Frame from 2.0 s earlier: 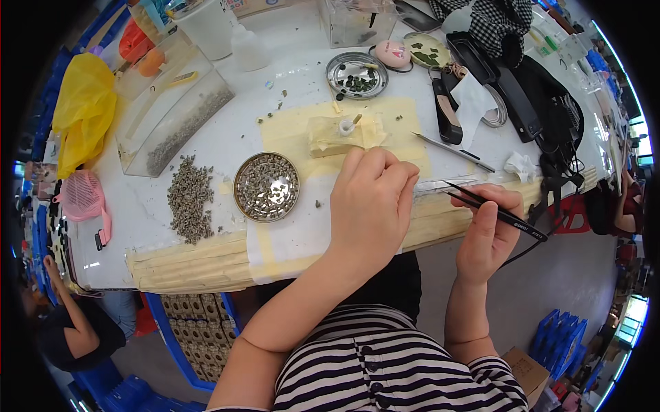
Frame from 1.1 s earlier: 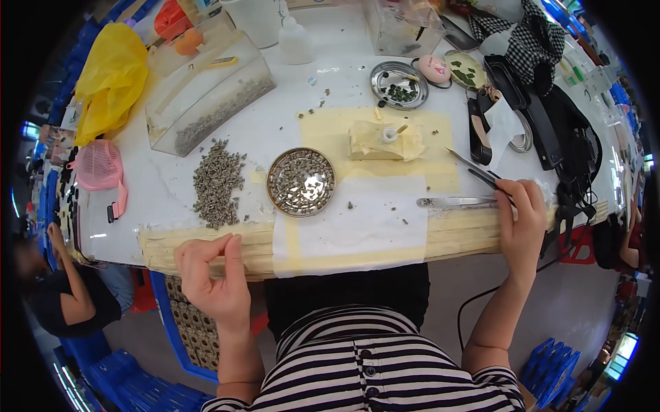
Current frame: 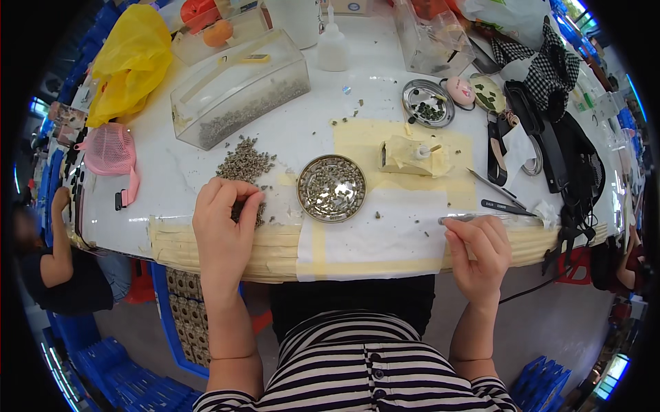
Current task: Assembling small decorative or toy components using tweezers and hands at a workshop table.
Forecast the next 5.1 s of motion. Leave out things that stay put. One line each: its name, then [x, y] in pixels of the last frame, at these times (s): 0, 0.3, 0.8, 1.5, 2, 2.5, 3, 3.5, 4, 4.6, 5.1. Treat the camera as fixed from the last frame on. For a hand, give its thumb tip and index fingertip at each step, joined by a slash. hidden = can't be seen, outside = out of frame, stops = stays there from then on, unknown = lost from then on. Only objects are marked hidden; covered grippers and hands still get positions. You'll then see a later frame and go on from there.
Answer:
small metal bead component: hidden hidden hidden [383, 268] [376, 255] [377, 262] [382, 256] [383, 251] [384, 253] stops
left hand: [256, 196]/[250, 192] [255, 194]/[249, 193] [296, 214]/[290, 208] [376, 271]/[385, 256] [368, 260]/[372, 244] [370, 268]/[376, 259] [374, 262]/[377, 246] [366, 251]/[377, 239] [372, 260]/[380, 245] [380, 263]/[385, 246] [375, 263]/[377, 247]
right hand: [445, 230]/[451, 224] [436, 234]/[442, 227] [426, 250]/[430, 243] [384, 262]/[377, 262] [387, 266]/[383, 247] [384, 268]/[387, 255] [396, 258]/[393, 251] [387, 257]/[394, 242] [391, 256]/[395, 246] [391, 259]/[394, 255] [390, 257]/[381, 258]

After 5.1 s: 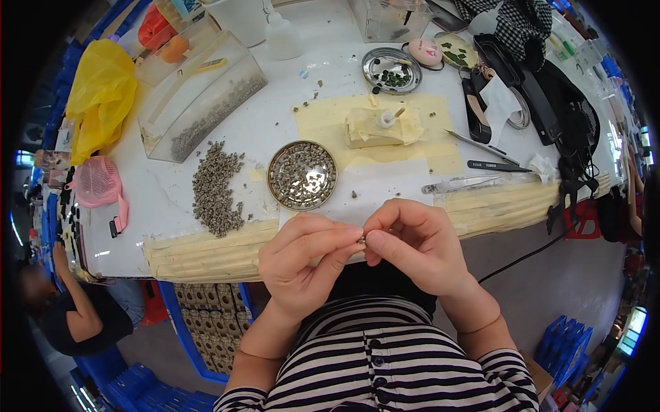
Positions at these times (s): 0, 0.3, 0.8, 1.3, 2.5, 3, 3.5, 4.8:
needle applicator with beige handle: [398, 113] [398, 113] [398, 113] [397, 113] [409, 162] [409, 163] [410, 165] [414, 171]
small metal bead component: [362, 239] [363, 238] [377, 195] [364, 179] [369, 187] [370, 186] hidden [370, 188]
left hand: [357, 245]/[354, 229] [356, 241]/[352, 227] [369, 202]/[366, 186] [358, 184]/[351, 168] [363, 193]/[359, 178] [364, 193]/[358, 178] unknown
right hand: [370, 237]/[362, 239] [378, 237]/[362, 229] [416, 179]/[411, 165] [401, 125]/[408, 112] [418, 162]/[407, 155] [418, 162]/[407, 155] [418, 163]/[409, 157] [413, 171]/[418, 167]

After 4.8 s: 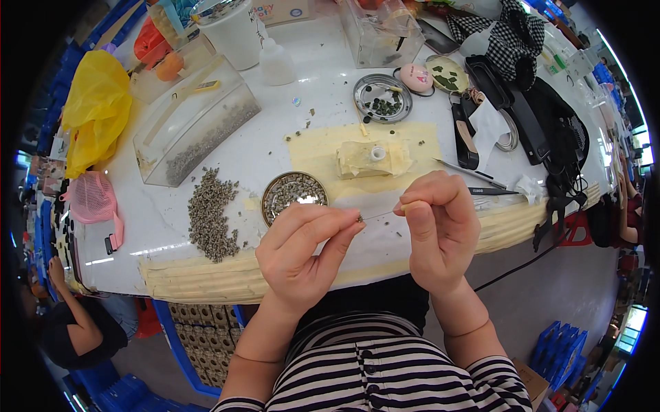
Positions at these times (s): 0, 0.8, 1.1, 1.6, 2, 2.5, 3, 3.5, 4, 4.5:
needle applicator with beige handle: [401, 208] [396, 205] [397, 204] [405, 197] [411, 191] [403, 146] [388, 152] stops

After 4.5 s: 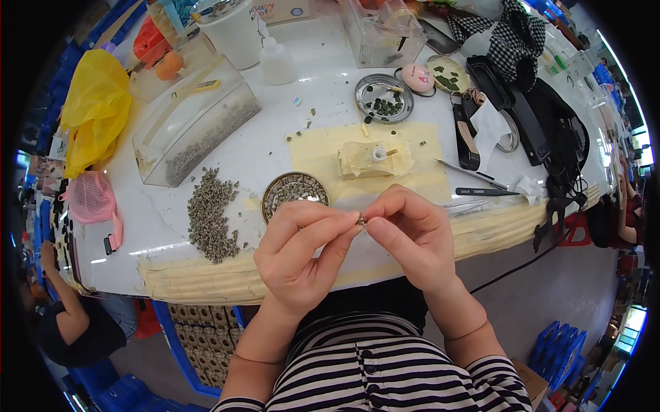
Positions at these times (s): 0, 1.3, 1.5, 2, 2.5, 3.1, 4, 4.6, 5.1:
needle applicator with beige handle: [390, 152] [392, 151] [418, 169] [406, 216] [404, 217] [403, 218] [388, 145] stops
right hand: [368, 226]/[361, 217] [398, 156]/[405, 145] [415, 175]/[427, 165] [404, 218]/[403, 204] [398, 217]/[401, 204] [402, 216]/[404, 205] [370, 227]/[361, 210] [362, 236]/[357, 217] [358, 237]/[358, 215]

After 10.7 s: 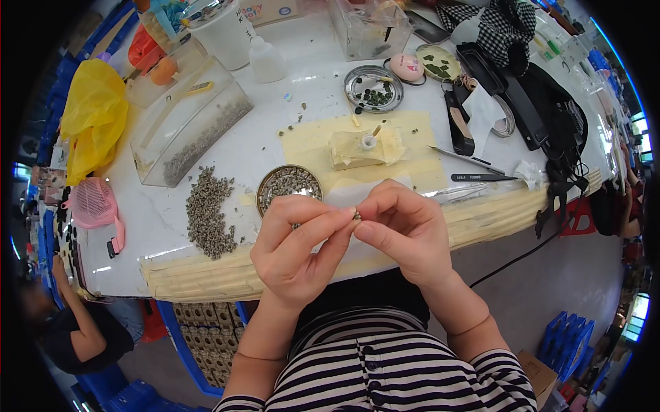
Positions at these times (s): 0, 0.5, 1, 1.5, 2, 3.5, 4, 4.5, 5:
needle applicator with beige handle: [375, 132] [375, 132] [375, 132] [375, 132] [375, 132] [397, 194] [393, 197] [392, 194] [386, 134]
right hand: [356, 232]/[354, 211] [358, 232]/[361, 217] [355, 228]/[363, 207] [354, 225]/[356, 202] [353, 226]/[354, 203] [399, 194]/[396, 184] [395, 196]/[393, 184] [398, 192]/[395, 183] [393, 134]/[402, 132]

